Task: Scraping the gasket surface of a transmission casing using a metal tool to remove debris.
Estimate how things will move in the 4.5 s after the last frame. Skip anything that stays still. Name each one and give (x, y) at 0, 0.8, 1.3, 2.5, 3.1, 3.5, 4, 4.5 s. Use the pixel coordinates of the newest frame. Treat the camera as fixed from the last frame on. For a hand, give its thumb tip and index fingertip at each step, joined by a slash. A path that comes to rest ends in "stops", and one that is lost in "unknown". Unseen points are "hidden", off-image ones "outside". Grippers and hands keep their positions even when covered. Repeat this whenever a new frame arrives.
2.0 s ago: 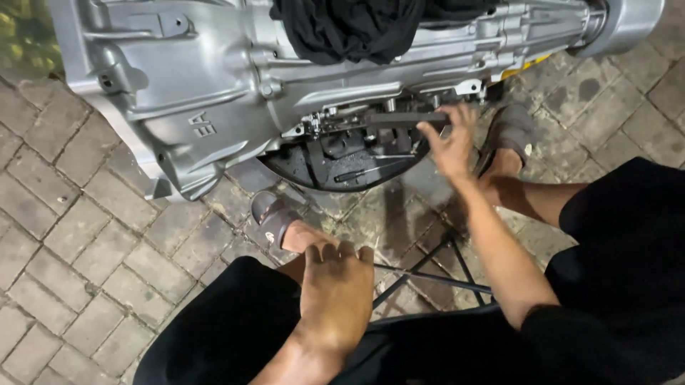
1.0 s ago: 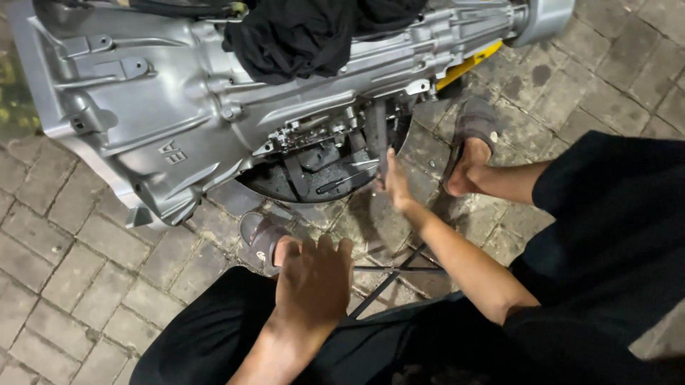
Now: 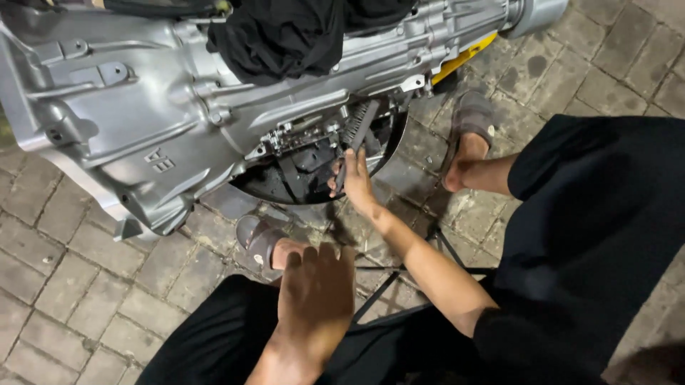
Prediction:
flat metal file: (354, 143) (392, 235) (361, 251) (343, 200) (278, 166) (252, 155) (255, 162) (277, 139)
left hand: (340, 270)/(341, 264) (309, 257)/(305, 254) (325, 266)/(317, 251) (358, 290)/(354, 273) (364, 286)/(366, 279) (369, 293)/(371, 286) (372, 293)/(374, 287) (375, 289)/(379, 281)
right hand: (350, 150)/(360, 149) (392, 230)/(385, 245) (368, 270)/(381, 253) (350, 224)/(357, 203) (292, 182)/(269, 148) (274, 140)/(233, 140) (297, 133)/(239, 168) (316, 115)/(263, 143)

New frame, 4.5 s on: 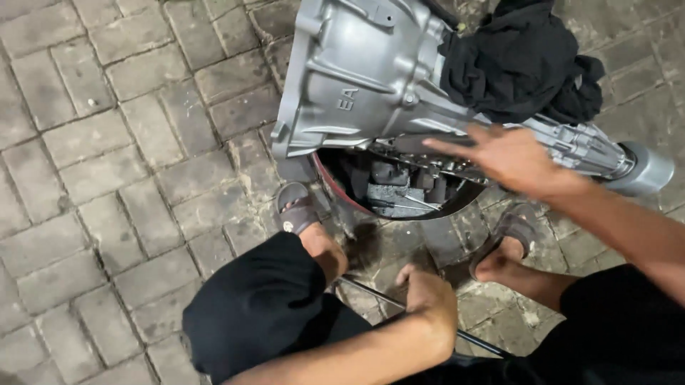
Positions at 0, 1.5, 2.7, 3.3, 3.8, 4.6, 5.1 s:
flat metal file: (437, 143) (415, 205) (358, 163) (396, 178) (391, 184) (385, 199) (400, 180)
left hand: (432, 309)/(429, 305) (410, 292)/(407, 280) (401, 304)/(400, 301) (410, 295)/(406, 293) (411, 255)/(405, 212) (376, 247)/(386, 220) (409, 276)/(407, 278)
right hand: (482, 146)/(425, 139) (418, 213)/(403, 223) (352, 171)/(333, 171) (391, 190)/(379, 201) (387, 198)/(377, 214) (384, 193)/(371, 208) (407, 187)/(420, 166)

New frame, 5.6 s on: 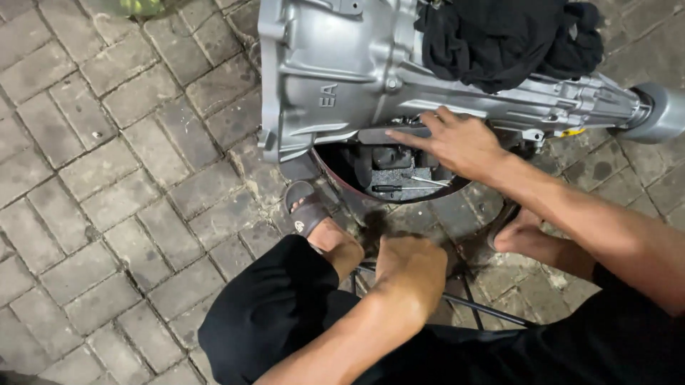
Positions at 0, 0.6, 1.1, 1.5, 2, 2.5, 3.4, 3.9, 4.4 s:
flat metal file: (402, 136) (405, 124) (410, 123) (404, 121) (381, 133) (387, 135) (429, 117) (406, 123) (467, 110)
left hand: (421, 287)/(426, 279) (414, 278)/(419, 281) (440, 291)/(437, 288) (443, 291)/(442, 290) (446, 294)/(451, 299) (437, 307)/(438, 298) (400, 261)/(405, 261) (374, 213)/(363, 203) (304, 61)/(253, 4)
right hand: (441, 133)/(393, 128) (442, 116)/(383, 126) (471, 112)/(392, 124) (465, 114)/(389, 124) (442, 123)/(369, 133) (451, 119)/(377, 133) (457, 115)/(405, 122) (424, 122)/(398, 124) (477, 133)/(454, 92)

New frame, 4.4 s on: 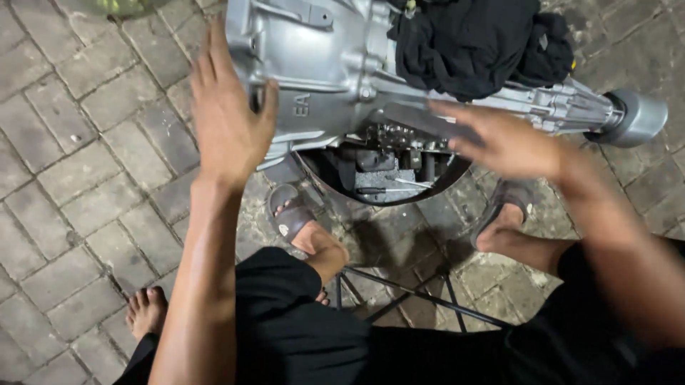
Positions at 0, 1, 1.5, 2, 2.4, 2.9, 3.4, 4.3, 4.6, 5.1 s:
flat metal file: (430, 123) (344, 170) (344, 171) (378, 187) (383, 199) (387, 195) (390, 205) stops
black cloth: (474, 43) (474, 43) (474, 43) (474, 43) (474, 43) (474, 43) (474, 43) (478, 45) (468, 60) (471, 65)
right hand: (446, 141)/(425, 100) (338, 175)/(328, 186) (344, 177)/(333, 191) (383, 193)/(370, 212) (386, 211)/(390, 212) (400, 220)/(402, 215) (451, 113)/(467, 71) (370, 137)/(363, 129) (359, 138)/(345, 133) (364, 147)/(344, 136)

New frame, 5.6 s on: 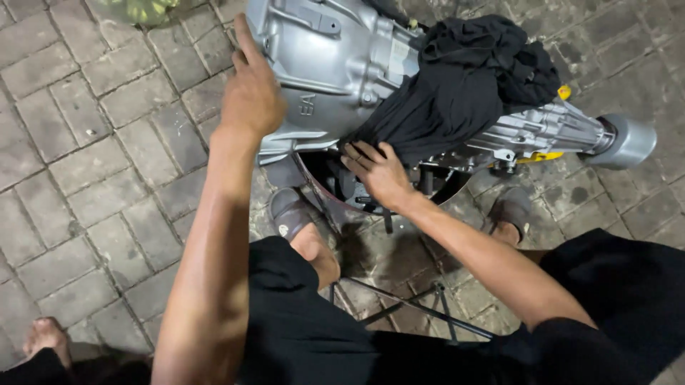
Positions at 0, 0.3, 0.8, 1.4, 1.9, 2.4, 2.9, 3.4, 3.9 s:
left hand: (260, 92)/(233, 17) (266, 87)/(234, 16) (273, 83)/(235, 19) (267, 86)/(233, 16) (266, 86)/(233, 22) (259, 97)/(233, 17) (264, 90)/(232, 17) stops
right hand: (369, 170)/(344, 156) (371, 160)/(353, 146) (373, 161)/(359, 146) (391, 171)/(392, 163) (373, 160)/(357, 142) (381, 146)/(348, 141) (382, 145)/(356, 137) (353, 136)/(346, 132) (390, 156)/(358, 145)

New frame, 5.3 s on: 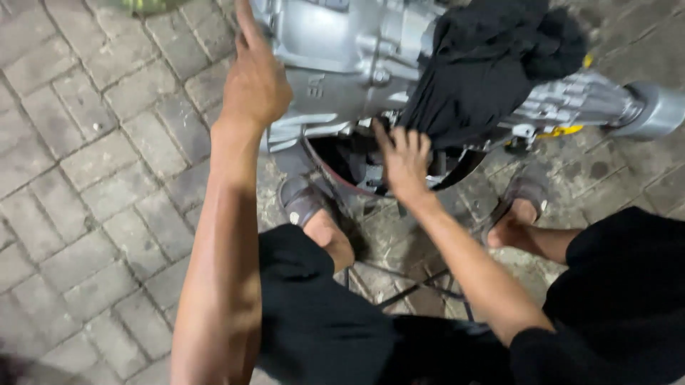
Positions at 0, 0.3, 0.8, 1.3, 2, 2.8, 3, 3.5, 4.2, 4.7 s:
left hand: (268, 72)/(234, 1) (267, 75)/(234, 4) (266, 82)/(233, 2) (288, 81)/(235, 2) stops
right hand: (387, 153)/(374, 123) (389, 157)/(379, 122) (382, 151)/(374, 127) (394, 156)/(379, 123) (396, 160)/(383, 124) (418, 141)/(418, 128) (383, 125)/(381, 114) (409, 142)/(385, 118) (407, 136)/(408, 121) (407, 142)/(388, 118)

